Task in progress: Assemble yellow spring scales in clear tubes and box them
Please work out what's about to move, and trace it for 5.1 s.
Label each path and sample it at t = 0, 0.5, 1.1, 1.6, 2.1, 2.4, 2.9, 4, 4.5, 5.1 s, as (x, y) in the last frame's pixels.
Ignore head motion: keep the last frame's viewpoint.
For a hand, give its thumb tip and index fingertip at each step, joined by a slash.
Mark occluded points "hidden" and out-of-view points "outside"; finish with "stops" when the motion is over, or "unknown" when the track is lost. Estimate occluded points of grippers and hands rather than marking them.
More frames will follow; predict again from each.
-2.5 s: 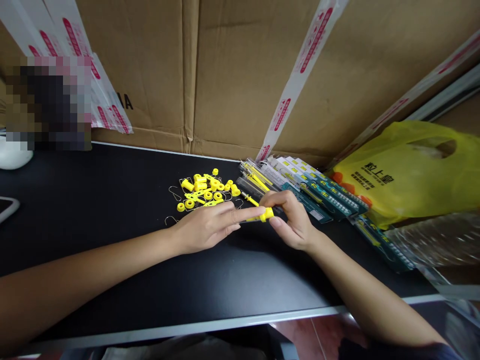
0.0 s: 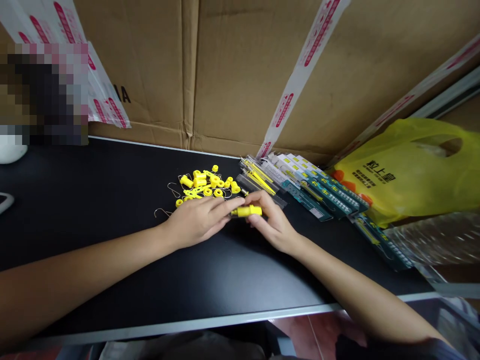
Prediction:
yellow spring scale in clear tube: (229, 215) (214, 199) (208, 189) (213, 214) (210, 209) (213, 220) (210, 214) (202, 236) (199, 239) (197, 241)
metal wire loop handle: hidden hidden (226, 222) (228, 225) (237, 237) (237, 229) (231, 228) (241, 217) (240, 220) (236, 220)
left hand: (227, 217)/(242, 200) (220, 203)/(226, 186) (215, 192)/(221, 178) (218, 216)/(218, 210) (215, 212)/(216, 205) (222, 225)/(222, 216) (228, 221)/(221, 221) (234, 219)/(230, 224) (233, 222)/(226, 228) (236, 216)/(226, 225)
right hand: (247, 216)/(245, 207) (241, 210)/(234, 202) (233, 227)/(236, 228) (233, 239)/(234, 234) (250, 242)/(249, 246) (248, 239)/(245, 239) (236, 229)/(241, 228) (242, 215)/(240, 218) (239, 219)/(236, 221) (238, 219)/(229, 209)

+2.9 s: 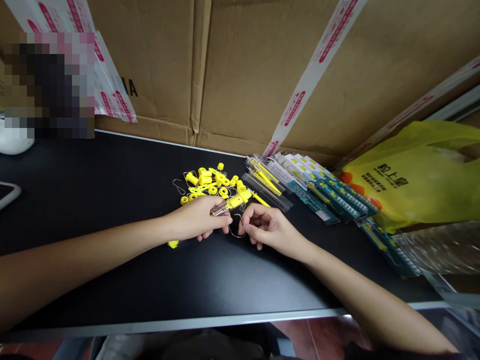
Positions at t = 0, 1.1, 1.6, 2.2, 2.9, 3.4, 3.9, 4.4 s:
yellow spring scale in clear tube: (215, 212) (207, 234) stops
metal wire loop handle: (236, 227) (246, 217) (245, 220) (242, 220) (257, 205) (259, 208) (258, 203) (255, 203)
left hand: (233, 220)/(226, 220) (239, 218)/(235, 223) (238, 222)/(231, 227) (242, 215)/(231, 224) (240, 202)/(234, 218) (239, 203)/(234, 225) (241, 202)/(238, 228) (238, 202)/(233, 218)
right hand: (241, 228)/(246, 227) (247, 214)/(246, 217) (245, 218)/(241, 220) (244, 218)/(235, 207) (242, 214)/(245, 224) (241, 219)/(244, 228) (249, 214)/(247, 226) (242, 218)/(242, 225)

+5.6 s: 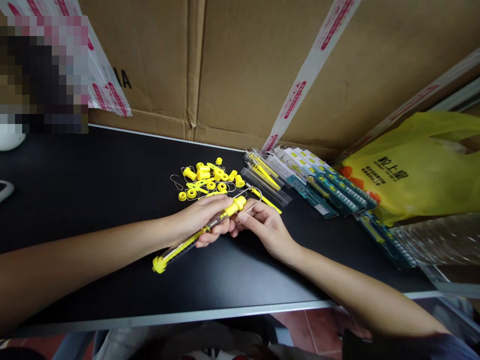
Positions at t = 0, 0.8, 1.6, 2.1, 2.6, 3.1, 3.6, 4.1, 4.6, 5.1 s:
yellow spring scale in clear tube: (200, 233) (217, 214) (239, 203) (239, 216) (246, 209) (263, 193) (264, 192) (259, 196) (257, 199) (270, 195)
metal wire loop handle: (251, 198) (247, 219) (257, 198) (257, 197) (260, 196) (275, 183) (275, 181) (271, 180) (270, 186) (280, 182)
left hand: (237, 198)/(233, 223) (233, 214)/(231, 211) (235, 207)/(234, 212) (244, 217)/(243, 226) (246, 216)/(242, 219) (245, 213)/(247, 206) (248, 215)/(247, 225) (247, 235)/(235, 225) (242, 235)/(231, 218) (235, 235)/(246, 209)
right hand: (239, 216)/(241, 222) (248, 207)/(245, 207) (261, 194)/(254, 194) (262, 192)/(248, 188) (264, 182)/(247, 184) (287, 167)/(269, 169) (290, 166)/(269, 164) (278, 176)/(259, 170) (274, 178)/(254, 178) (289, 167)/(270, 172)

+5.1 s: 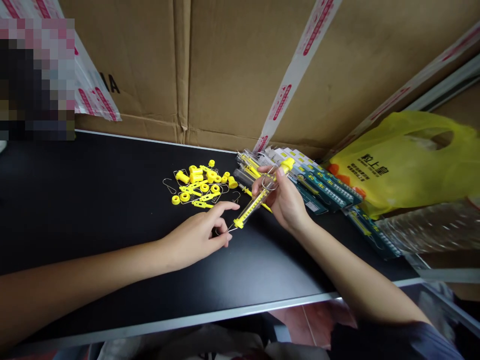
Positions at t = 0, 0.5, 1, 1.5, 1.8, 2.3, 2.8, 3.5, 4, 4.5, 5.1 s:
yellow spring scale in clear tube: (262, 195) (261, 197) (261, 196) (265, 190) (267, 193) (267, 192) (270, 194) (274, 184) (261, 188) (269, 188) (266, 195)
metal wire loop handle: (271, 182) (273, 181) (275, 179) (280, 175) (284, 178) (288, 179) (289, 185) (293, 173) (273, 173) (279, 172) (278, 175)
left hand: (229, 237)/(239, 210) (233, 235)/(233, 218) (238, 227)/(228, 235) (231, 212)/(230, 229) (232, 215)/(225, 232) (234, 219)/(231, 227) (227, 209)/(223, 231) (229, 224)/(238, 193) (232, 234)/(230, 233) (229, 263)/(237, 274) (233, 281)/(238, 293)
right hand: (278, 167)/(261, 172) (281, 168)/(264, 176) (265, 183)/(266, 183) (265, 184)/(273, 178) (265, 190)/(272, 176) (264, 189)/(274, 181) (261, 194)/(265, 193) (269, 177)/(267, 184) (254, 193)/(258, 177) (268, 186)/(268, 172) (262, 196)/(261, 175)

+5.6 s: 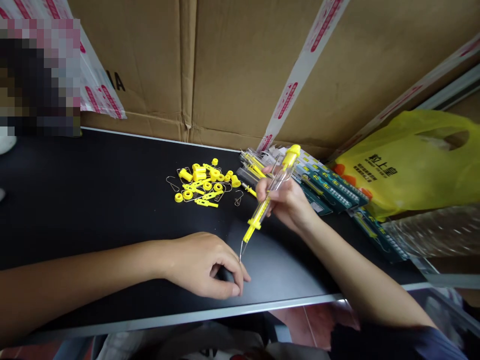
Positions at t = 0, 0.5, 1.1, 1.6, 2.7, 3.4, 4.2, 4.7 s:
yellow spring scale in clear tube: (272, 191) (281, 185) (234, 174) (230, 172) (226, 191) (240, 205) (248, 215) (243, 209)
metal wire loop handle: (283, 173) (296, 169) (254, 164) (249, 161) (248, 183) (262, 200) (270, 213) (262, 207)
teal and white packaging box: hidden hidden (314, 193) (306, 185) (258, 226) (271, 228) (277, 228) (275, 225)
left hand: (236, 291)/(244, 301) (232, 208)/(225, 224) (222, 193)/(222, 185) (219, 188)/(220, 183) (213, 205)/(211, 205) (223, 219)/(226, 220) (229, 226)/(231, 229) (224, 220)/(225, 221)
right hand: (267, 194)/(264, 173) (271, 191)/(277, 176) (280, 176)/(276, 165) (294, 172)/(304, 164) (235, 233)/(223, 214) (231, 241)/(228, 220) (220, 254)/(224, 209) (235, 237)/(232, 218)

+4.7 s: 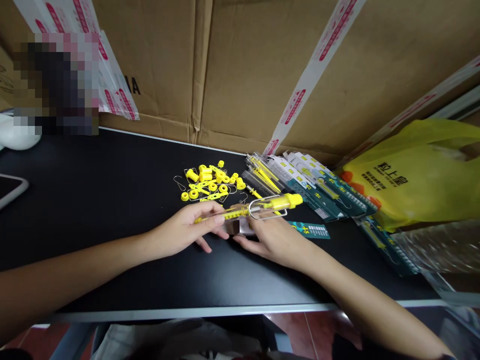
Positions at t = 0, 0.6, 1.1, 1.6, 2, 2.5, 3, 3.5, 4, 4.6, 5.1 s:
yellow spring scale in clear tube: (247, 210) (225, 196) (221, 192) (221, 201) (227, 227) (227, 222) (235, 210) (235, 210) (233, 215) (238, 213) (234, 231)
metal wire loop handle: (266, 209) (246, 197) (239, 193) (240, 203) hidden hidden hidden hidden hidden hidden hidden
teal and white packaging box: (279, 228) (300, 219) (311, 217) (299, 218) (280, 234) (284, 236) (287, 230) (287, 230) (283, 232) (286, 232) (280, 237)
left hand: (228, 219)/(229, 221) (211, 196)/(207, 204) (204, 190)/(198, 202) (206, 197)/(200, 206) (223, 224)/(219, 211) (213, 209)/(220, 188) (213, 218)/(211, 216) (210, 186)/(207, 199) (220, 204)/(215, 227) (220, 212)/(214, 218) (222, 232)/(219, 237)
right hand: (238, 237)/(236, 219) (253, 207)/(261, 187) (257, 203)/(266, 184) (250, 217)/(255, 194) (236, 242)/(234, 212) (237, 233)/(228, 215) (247, 223)/(236, 205) (247, 223)/(237, 204) (246, 228)/(237, 208) (244, 225)/(237, 206) (234, 241)/(235, 214)

